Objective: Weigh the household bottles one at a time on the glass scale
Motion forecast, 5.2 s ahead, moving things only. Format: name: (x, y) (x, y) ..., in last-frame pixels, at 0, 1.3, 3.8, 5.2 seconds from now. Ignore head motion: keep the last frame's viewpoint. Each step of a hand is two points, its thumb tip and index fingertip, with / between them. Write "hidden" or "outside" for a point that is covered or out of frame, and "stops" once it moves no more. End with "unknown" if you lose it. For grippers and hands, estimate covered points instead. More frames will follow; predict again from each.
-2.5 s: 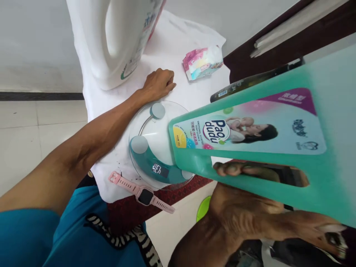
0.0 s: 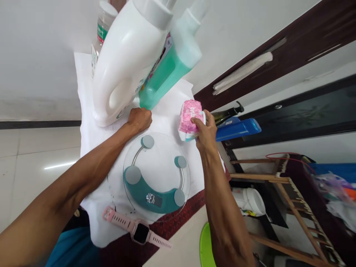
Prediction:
pink wet wipes pack: (191, 120) (166, 103) stops
blue shampoo bottle: (238, 129) (238, 129) (245, 150) (229, 180)
right hand: (191, 119)/(201, 109) (189, 194)/(205, 176) (237, 145)/(252, 149) (217, 199)/(211, 205)

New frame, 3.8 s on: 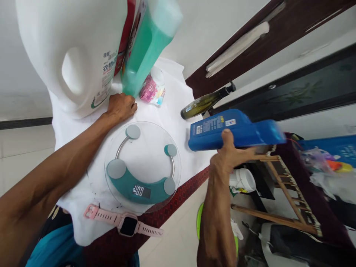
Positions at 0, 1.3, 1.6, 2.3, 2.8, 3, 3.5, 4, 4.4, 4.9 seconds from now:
blue shampoo bottle: (234, 132) (214, 165) (214, 165) (211, 121) (187, 87) (182, 86) (182, 78) stops
dark olive pump bottle: (206, 102) (206, 102) (206, 102) (206, 102) (206, 102) (206, 102) (206, 102) (206, 102) (202, 104) (222, 158)
right hand: (225, 128)/(241, 130) (204, 185)/(199, 191) (199, 192)/(204, 170) (202, 120)/(222, 119) (185, 80)/(203, 79) (181, 77)/(196, 79) (179, 81)/(196, 82) (206, 91)/(227, 97) (204, 95)/(211, 95) (206, 144)/(212, 134)

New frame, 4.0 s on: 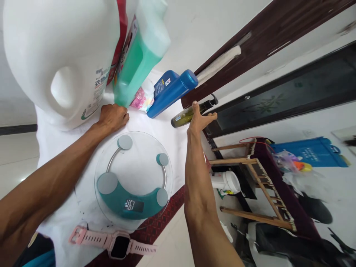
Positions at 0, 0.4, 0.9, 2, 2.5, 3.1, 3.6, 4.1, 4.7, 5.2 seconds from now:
green detergent bottle: (140, 53) (140, 53) (140, 53) (140, 53) (140, 53) (140, 53) (140, 53) (140, 53) (140, 53) (144, 65)
dark olive pump bottle: (190, 113) (187, 115) (186, 210) (186, 156) (186, 156) (185, 114) (177, 109) (179, 107) stops
left hand: (125, 115)/(121, 119) (125, 115)/(122, 118) (126, 116)/(123, 117) (131, 117)/(130, 116) (129, 116)/(128, 116) (126, 116)/(124, 119) stops
right hand: (193, 103)/(211, 109) (191, 107)/(197, 107) (195, 159)/(199, 148) (191, 180)/(180, 180) (169, 173)/(187, 157) (176, 108)/(186, 108) (175, 111)/(182, 114) (135, 102)/(148, 88) (124, 83)/(134, 83) (152, 48)/(143, 75)

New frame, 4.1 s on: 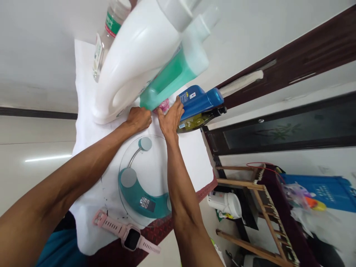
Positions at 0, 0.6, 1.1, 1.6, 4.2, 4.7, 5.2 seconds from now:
green detergent bottle: (178, 70) (178, 70) (179, 74) (258, 74) (259, 181) (261, 179) (247, 170)
right hand: (159, 107)/(174, 95) (158, 88)/(166, 89) (193, 63)/(178, 84) outside/(270, 119) (324, 243)/(261, 230) (286, 185)/(261, 194) (273, 176)/(252, 176)

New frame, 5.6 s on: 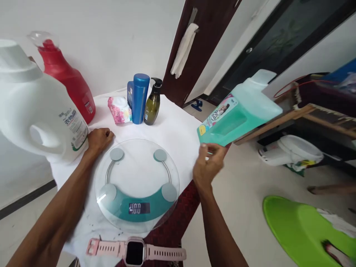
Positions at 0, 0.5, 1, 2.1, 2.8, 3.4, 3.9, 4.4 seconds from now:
pink wet wipes pack: (120, 110) (120, 110) (120, 110) (130, 146) (156, 180) (144, 167) (180, 120) (198, 121)
left hand: (109, 134)/(107, 140) (109, 132)/(107, 140) (118, 115)/(103, 110) (129, 166)/(118, 137) (114, 189)/(103, 152) (150, 180)/(136, 148) (181, 126)/(174, 103) (200, 126)/(195, 107)
right hand: (212, 143)/(216, 148) (175, 133)/(173, 144) (174, 133)/(176, 143) (168, 135)/(168, 142) (170, 133)/(171, 142) (170, 136)/(168, 141) (187, 161)/(191, 177) (191, 168)/(193, 185)

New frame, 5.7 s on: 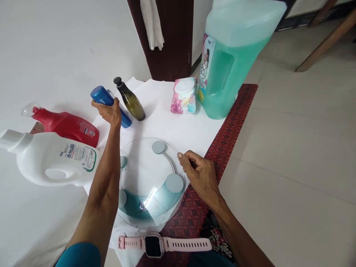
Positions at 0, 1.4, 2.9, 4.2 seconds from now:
blue shampoo bottle: (110, 105) (110, 157) (164, 78) (158, 91)
dark olive pump bottle: (131, 101) (131, 101) (131, 101) (107, 126)
left hand: (115, 101)/(98, 98) (53, 185)/(76, 152) (169, 78)/(159, 77) (125, 129)/(108, 125)
right hand: (178, 153)/(185, 170) (177, 153)/(185, 169) (182, 151)/(193, 168) (177, 152)/(187, 169)

